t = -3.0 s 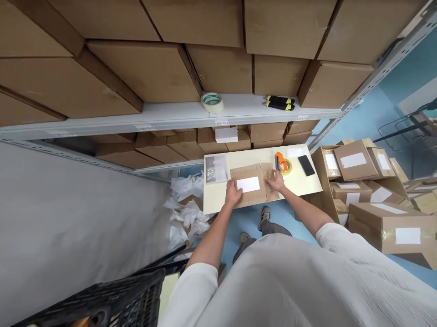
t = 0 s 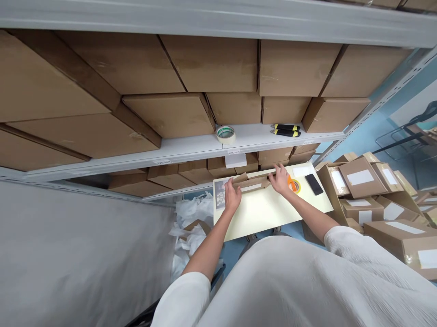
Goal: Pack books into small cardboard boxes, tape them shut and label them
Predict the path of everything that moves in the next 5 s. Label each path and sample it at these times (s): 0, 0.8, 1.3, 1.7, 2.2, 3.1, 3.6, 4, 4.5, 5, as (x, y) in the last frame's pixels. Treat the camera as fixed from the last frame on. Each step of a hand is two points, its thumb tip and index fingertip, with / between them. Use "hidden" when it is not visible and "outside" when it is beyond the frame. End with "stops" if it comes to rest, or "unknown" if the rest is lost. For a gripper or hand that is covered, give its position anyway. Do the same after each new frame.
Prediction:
small cardboard box with white label: (254, 181) (257, 182) (256, 181) (257, 181) (256, 183) (261, 182) (257, 186) (258, 193) (260, 191) (261, 191)
left hand: (238, 187)/(233, 177) (245, 187)/(240, 179) (242, 186)/(240, 179) (245, 187)/(246, 185) (243, 180)/(237, 177) (249, 180)/(247, 177) (247, 184)/(244, 180) (248, 189)/(243, 185) (255, 195)/(256, 191) (255, 195)/(255, 191)
right hand: (270, 174)/(272, 167) (274, 171)/(271, 165) (272, 171)/(270, 167) (269, 176)/(269, 169) (271, 174)/(269, 173) (274, 180)/(273, 173) (272, 184)/(270, 177) (272, 189)/(270, 183) (276, 186)/(277, 182) (282, 188)/(285, 182)

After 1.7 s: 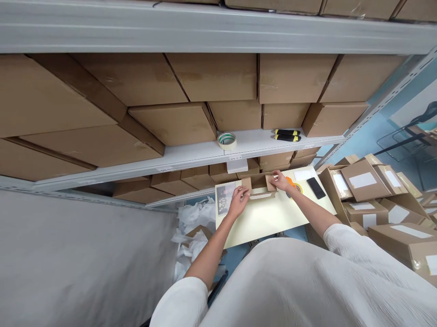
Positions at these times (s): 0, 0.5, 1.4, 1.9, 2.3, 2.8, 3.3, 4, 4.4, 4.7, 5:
small cardboard box with white label: (259, 186) (258, 188) (263, 188) (259, 191) (260, 198) (262, 197) (262, 197) (262, 196) (261, 201) stops
orange and blue tape dispenser: (294, 186) (294, 186) (294, 186) (294, 186) (294, 186) (294, 186) (292, 188) (281, 179) (265, 189) stops
left hand: (247, 193)/(248, 190) (245, 186)/(239, 182) (251, 185)/(249, 182) (249, 189)/(246, 185) (250, 194)/(245, 190) (257, 200)/(258, 196) (257, 200)/(257, 196) (257, 200)/(257, 196) (254, 200)/(256, 193) (253, 195)/(255, 187) (258, 194)/(256, 175)
right hand: (270, 180)/(271, 173) (273, 179)/(271, 178) (276, 184)/(274, 178) (274, 188)/(272, 182) (274, 193)/(272, 187) (278, 191)/(279, 187) (284, 192)/(287, 186) (286, 188)/(283, 186) (275, 194)/(270, 189) stops

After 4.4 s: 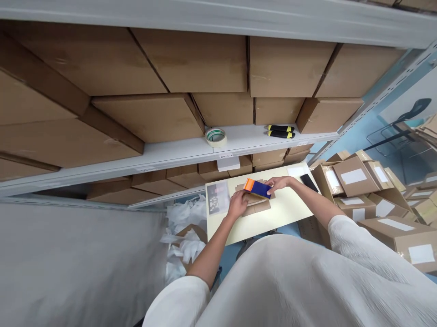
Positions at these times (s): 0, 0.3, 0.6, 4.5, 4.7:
left hand: (247, 199)/(248, 191) (246, 194)/(247, 185) (251, 194)/(249, 174) (229, 199)/(224, 194) (231, 199)/(226, 193)

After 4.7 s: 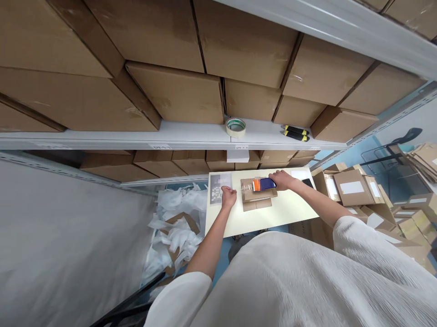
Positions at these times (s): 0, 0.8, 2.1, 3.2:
orange and blue tape dispenser: (264, 184) (263, 185) (277, 184) (292, 184)
left hand: (235, 192)/(231, 186) (241, 191)/(238, 187) (251, 199)/(249, 181) (251, 198)/(249, 180)
right hand: (276, 187)/(272, 182) (276, 188)/(271, 182) (290, 188)/(282, 182) (303, 188)/(296, 183)

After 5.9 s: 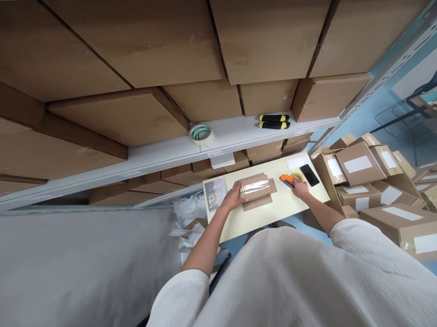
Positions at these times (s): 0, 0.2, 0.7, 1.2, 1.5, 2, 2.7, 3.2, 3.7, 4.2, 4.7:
small cardboard box with white label: (256, 191) (256, 190) (254, 191) (251, 180) (253, 188) (254, 190) (253, 183) (251, 182) (250, 187) stops
left hand: (247, 200)/(242, 180) (247, 201)/(241, 181) (245, 188)/(241, 181) (236, 184)/(235, 185) (242, 203)/(239, 197) (240, 186)/(231, 181) (240, 190)/(236, 182) (242, 195)/(246, 190) (243, 202)/(237, 186) (211, 197)/(210, 194) (220, 197)/(210, 196)
right hand: (294, 187)/(293, 182) (287, 183)/(287, 179) (259, 185)/(263, 174) (266, 179)/(267, 175) (269, 191)/(271, 191) (264, 178)/(266, 174) (270, 183)/(270, 171) (263, 191)/(258, 176) (263, 195)/(255, 172) stops

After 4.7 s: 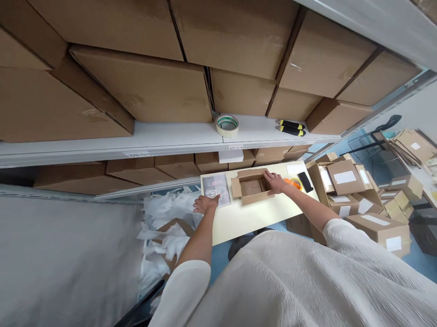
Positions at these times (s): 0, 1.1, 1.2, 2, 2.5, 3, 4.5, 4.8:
gray plastic-wrapped book: (216, 190) (208, 186) (212, 178) (255, 186) (252, 185) (252, 185) hidden hidden
left hand: (220, 194)/(208, 193) (211, 195)/(200, 195) (216, 189)/(204, 187) (249, 192)/(249, 184) (239, 180)/(239, 176) (230, 193)/(233, 188) (239, 190)/(238, 183) (239, 190)/(236, 183)

